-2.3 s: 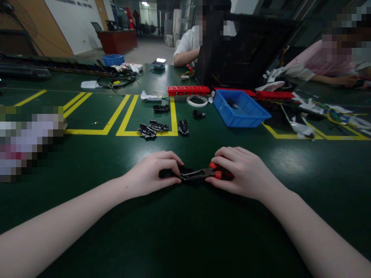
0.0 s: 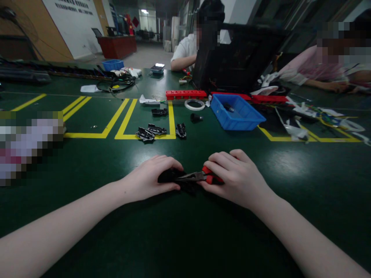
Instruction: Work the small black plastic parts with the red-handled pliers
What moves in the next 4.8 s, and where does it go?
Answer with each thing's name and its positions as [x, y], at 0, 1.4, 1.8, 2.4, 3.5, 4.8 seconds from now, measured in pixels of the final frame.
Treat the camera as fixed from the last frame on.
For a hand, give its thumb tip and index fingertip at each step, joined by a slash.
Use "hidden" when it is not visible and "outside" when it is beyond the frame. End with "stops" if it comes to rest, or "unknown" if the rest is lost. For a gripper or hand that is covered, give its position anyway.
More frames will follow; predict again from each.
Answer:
red-handled needle-nose pliers: [202, 177] [206, 170] [202, 175] [211, 166] [218, 158] [218, 158]
small metal pin: hidden hidden hidden [200, 191] [194, 176] hidden
left hand: [178, 187]/[182, 173] [178, 182]/[176, 175] [175, 172]/[179, 172] [172, 170]/[178, 170] [187, 172]/[190, 177] [181, 181]/[184, 180]
right hand: [201, 177]/[207, 170] [204, 174]/[208, 168] [198, 179]/[201, 173] [209, 170]/[212, 161] [197, 183]/[188, 184] [190, 175]/[186, 178]

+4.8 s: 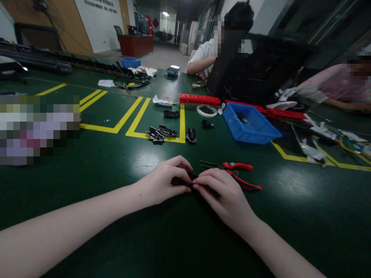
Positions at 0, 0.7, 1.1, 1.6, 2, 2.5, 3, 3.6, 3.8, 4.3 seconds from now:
red-handled needle-nose pliers: [228, 171] [228, 171] [227, 172] [239, 160] [232, 174] [225, 186] stops
small black plastic part: [183, 181] [183, 181] [188, 180] [189, 177] [186, 178] stops
left hand: [188, 188]/[191, 187] [191, 188]/[192, 188] [190, 185]/[190, 183] [190, 181]/[191, 178] [191, 185]/[191, 180] stops
right hand: [198, 183]/[194, 186] [197, 187]/[191, 183] [227, 180]/[230, 159] [242, 169]/[245, 154] [239, 182]/[241, 166] [233, 193]/[232, 174] [233, 194]/[232, 176] [230, 193]/[223, 174] [231, 192]/[228, 173] [232, 193]/[229, 177]

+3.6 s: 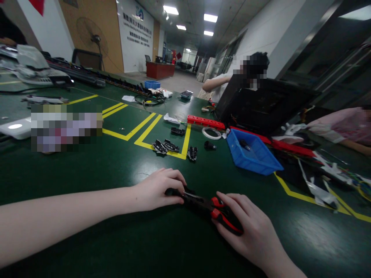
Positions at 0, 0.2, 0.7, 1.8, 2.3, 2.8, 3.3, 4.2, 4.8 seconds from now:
right hand: [219, 216]/[215, 194] [221, 215]/[220, 194] [222, 216]/[220, 198] [219, 218]/[218, 202] [223, 216]/[221, 201] [223, 215]/[220, 196] [221, 216]/[218, 199] [218, 217]/[217, 201] [218, 217]/[218, 203]

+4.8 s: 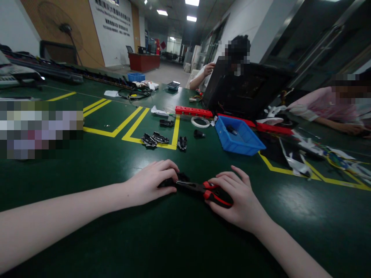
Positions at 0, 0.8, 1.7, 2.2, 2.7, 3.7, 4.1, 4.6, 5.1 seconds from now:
left hand: [174, 189]/[176, 184] [174, 187]/[182, 178] [173, 188]/[182, 182] stops

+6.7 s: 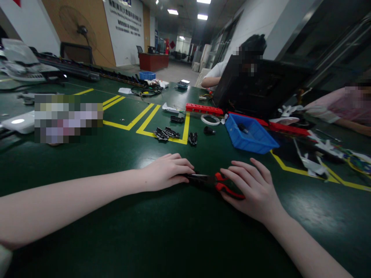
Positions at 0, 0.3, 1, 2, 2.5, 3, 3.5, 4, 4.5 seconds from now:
red-handled needle-nose pliers: [216, 181] [216, 181] [219, 180] [216, 180] [216, 180] [220, 183] [221, 183] [221, 183] [223, 179]
right hand: [224, 185]/[222, 171] [224, 187]/[221, 171] [227, 186]/[224, 167] [224, 184]/[222, 169] [226, 185]/[223, 170] [228, 187]/[224, 170] [230, 190]/[228, 170] [229, 191]/[225, 171] [237, 188]/[233, 171]

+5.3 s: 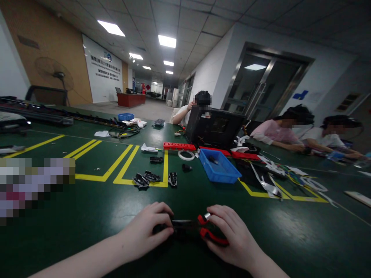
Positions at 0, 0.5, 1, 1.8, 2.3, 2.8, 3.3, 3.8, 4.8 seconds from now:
red-handled needle-nose pliers: [199, 226] [199, 225] [196, 229] [196, 233] [196, 232] stops
left hand: [171, 230]/[172, 234] [171, 237]/[173, 232] [168, 234]/[171, 232] [167, 235]/[172, 232] [169, 234]/[171, 231] [168, 232]/[172, 226] [169, 231]/[171, 227] [170, 231]/[171, 227] [171, 234]/[172, 229]
right hand: [211, 230]/[207, 219] [210, 231]/[206, 219] [205, 236]/[199, 216] [206, 242]/[198, 220] [204, 243]/[195, 223] [203, 245]/[195, 226] [201, 244]/[195, 227] [206, 235]/[199, 214] [203, 236]/[196, 217]

